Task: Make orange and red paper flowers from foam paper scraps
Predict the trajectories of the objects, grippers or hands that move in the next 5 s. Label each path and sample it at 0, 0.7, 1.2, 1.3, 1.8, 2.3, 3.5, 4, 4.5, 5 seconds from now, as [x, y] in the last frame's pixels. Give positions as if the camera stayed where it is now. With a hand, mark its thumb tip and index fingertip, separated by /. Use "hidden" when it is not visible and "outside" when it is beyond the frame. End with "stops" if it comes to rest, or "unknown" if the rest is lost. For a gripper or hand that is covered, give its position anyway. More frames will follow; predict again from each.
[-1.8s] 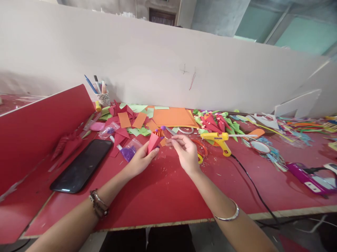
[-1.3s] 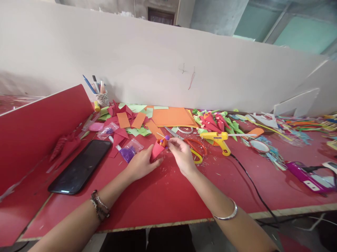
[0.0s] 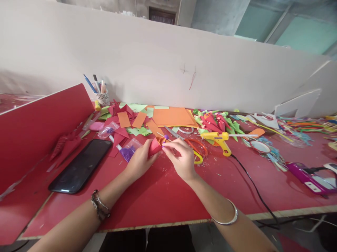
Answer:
red and orange paper flower cone with purple pom-poms: [156, 146] [156, 145] [152, 141] [150, 139] [150, 143] [150, 140] [151, 145] [149, 145] [147, 144] [157, 155]
left hand: [158, 153]/[156, 146] [158, 152]/[155, 147] [157, 147]/[157, 146] [154, 145]/[159, 146] [153, 142]/[162, 143] [154, 144]/[158, 146] [161, 150]/[159, 150] [160, 149]/[157, 155] [159, 150]/[156, 153] [163, 160]/[160, 157]
right hand: [166, 148]/[162, 146] [167, 148]/[162, 145] [172, 143]/[170, 140] [171, 143]/[169, 139] [158, 155]/[156, 147] [162, 151]/[160, 152] [163, 151]/[158, 149] [161, 153]/[158, 152] [172, 142]/[169, 140] [171, 142]/[168, 137]

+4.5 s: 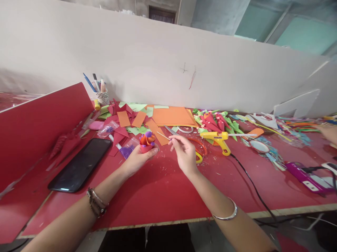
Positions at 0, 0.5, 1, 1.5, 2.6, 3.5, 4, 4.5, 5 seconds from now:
red and orange paper flower cone with purple pom-poms: [146, 143] [157, 155] [160, 161] [156, 155] [152, 147] [152, 149] [155, 151] stops
left hand: [158, 149]/[156, 152] [163, 160]/[160, 157] [155, 159]/[157, 157] [149, 153]/[152, 152] [153, 151]/[152, 153] [163, 156]/[158, 162] [162, 160]/[156, 169] stops
right hand: [172, 141]/[169, 140] [171, 141]/[168, 136] [169, 143]/[166, 140] [166, 148]/[164, 148] [169, 143]/[166, 141] [171, 143]/[170, 138] [168, 147]/[165, 146] [169, 145]/[164, 143] [166, 150]/[163, 145]

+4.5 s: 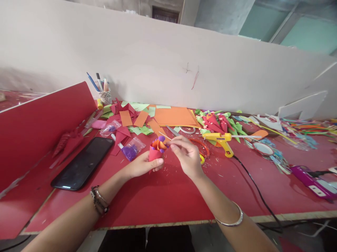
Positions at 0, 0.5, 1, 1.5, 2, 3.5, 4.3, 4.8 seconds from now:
red and orange paper flower cone with purple pom-poms: [156, 151] [156, 151] [156, 156] [160, 147] [163, 146] [173, 138] [295, 141] [224, 123]
left hand: [164, 160]/[158, 169] [164, 161]/[157, 169] [160, 152]/[159, 153] [163, 156]/[167, 154] [164, 159]/[165, 160] [167, 157]/[166, 162] [168, 157]/[167, 166] [167, 157]/[166, 166]
right hand: [171, 145]/[166, 144] [168, 150]/[165, 145] [156, 164]/[156, 143] [160, 155]/[158, 148] [160, 158]/[156, 151] [168, 147]/[164, 146] [273, 144]/[266, 147] [231, 137]/[231, 136]

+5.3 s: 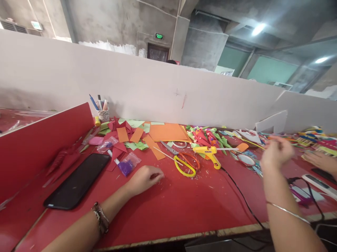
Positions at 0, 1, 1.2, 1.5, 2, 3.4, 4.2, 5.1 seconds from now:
large orange paper sheet: [167, 132] [167, 132] [167, 132] [165, 132] hidden [165, 133] [170, 123] [188, 149]
left hand: [162, 176]/[161, 181] [148, 169]/[150, 166] [148, 168]/[149, 166] [148, 169]/[149, 166] [148, 168]/[150, 166] [148, 168]/[150, 166] [147, 167]/[150, 165] [141, 154]/[148, 156]

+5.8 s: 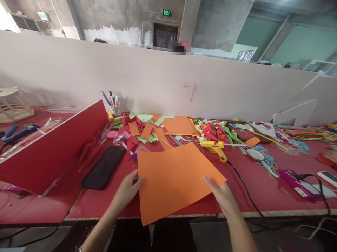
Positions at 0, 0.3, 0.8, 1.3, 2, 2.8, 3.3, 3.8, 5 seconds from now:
large orange paper sheet: [176, 179] [159, 177] [156, 173] [168, 165] [168, 165] [172, 161] [173, 172] [172, 171] [168, 164]
left hand: [146, 177]/[149, 171] [147, 173]/[150, 176] [149, 167]/[153, 165] [154, 171]/[160, 166] [158, 186]/[161, 195] [159, 183]/[158, 189] [157, 189]/[150, 203] [157, 190]/[156, 196] [152, 181]/[141, 192]
right hand: [205, 175]/[206, 167] [188, 197]/[176, 171] [156, 224]/[157, 179] [177, 170]/[176, 162] [177, 171]/[176, 164] [177, 171]/[176, 165] [191, 161]/[187, 155] [189, 161]/[186, 155] [188, 144]/[189, 136]

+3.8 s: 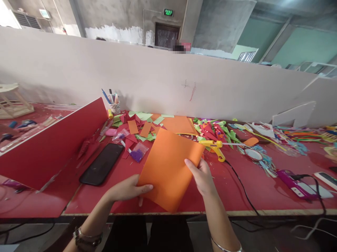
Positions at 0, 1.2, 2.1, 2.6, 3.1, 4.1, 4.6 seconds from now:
large orange paper sheet: [170, 169] [166, 162] [168, 158] [169, 158] [170, 160] stops
left hand: [155, 187]/[153, 194] [149, 178]/[138, 190] unknown
right hand: [187, 159]/[184, 154] [186, 143]/[187, 134] [177, 162]/[176, 155] [176, 164]/[175, 158] [175, 167]/[174, 161] [182, 157]/[181, 148] [181, 157]/[181, 150]

